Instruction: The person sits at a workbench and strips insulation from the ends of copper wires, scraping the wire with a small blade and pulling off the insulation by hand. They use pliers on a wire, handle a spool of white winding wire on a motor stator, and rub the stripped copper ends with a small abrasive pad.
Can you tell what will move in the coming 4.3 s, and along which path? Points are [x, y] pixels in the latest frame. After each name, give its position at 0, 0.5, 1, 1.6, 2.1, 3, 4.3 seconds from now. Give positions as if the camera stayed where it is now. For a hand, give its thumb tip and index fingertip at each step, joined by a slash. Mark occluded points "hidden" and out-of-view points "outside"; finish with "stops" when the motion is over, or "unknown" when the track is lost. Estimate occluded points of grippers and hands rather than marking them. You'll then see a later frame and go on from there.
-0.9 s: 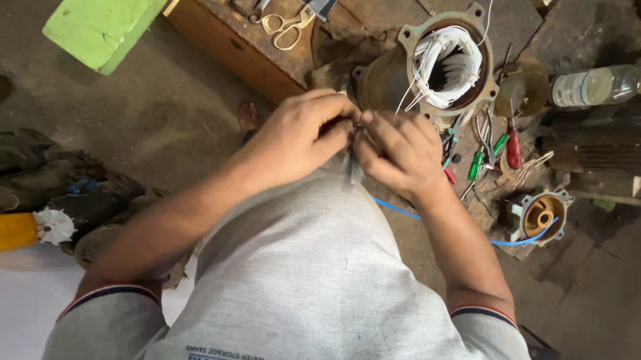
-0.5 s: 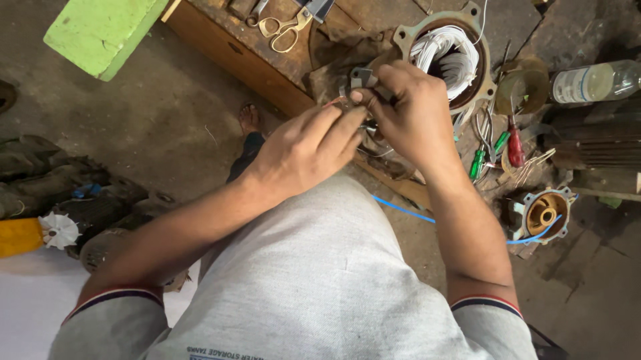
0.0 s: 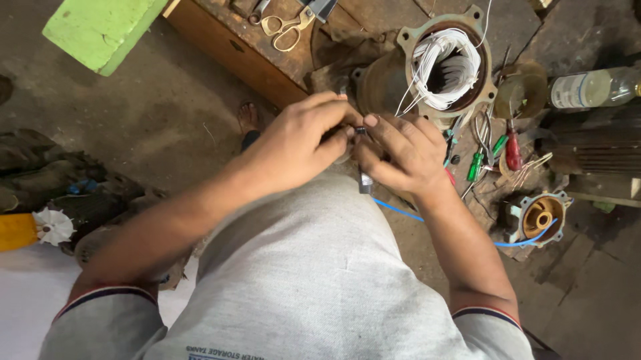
short grey tape strip: [365, 172] [367, 88] [365, 114] [363, 144] [362, 78] [360, 79] [364, 147]
white lead wire with copper end: [360, 129] [371, 125] [360, 126] [356, 125] [366, 120] [372, 127] [361, 130]
right hand: [363, 138]/[361, 141] [369, 88]/[383, 77] [384, 123]/[381, 117] [369, 134]/[370, 124] [361, 85]/[374, 74] [363, 86]/[374, 76] [365, 134]/[370, 134]

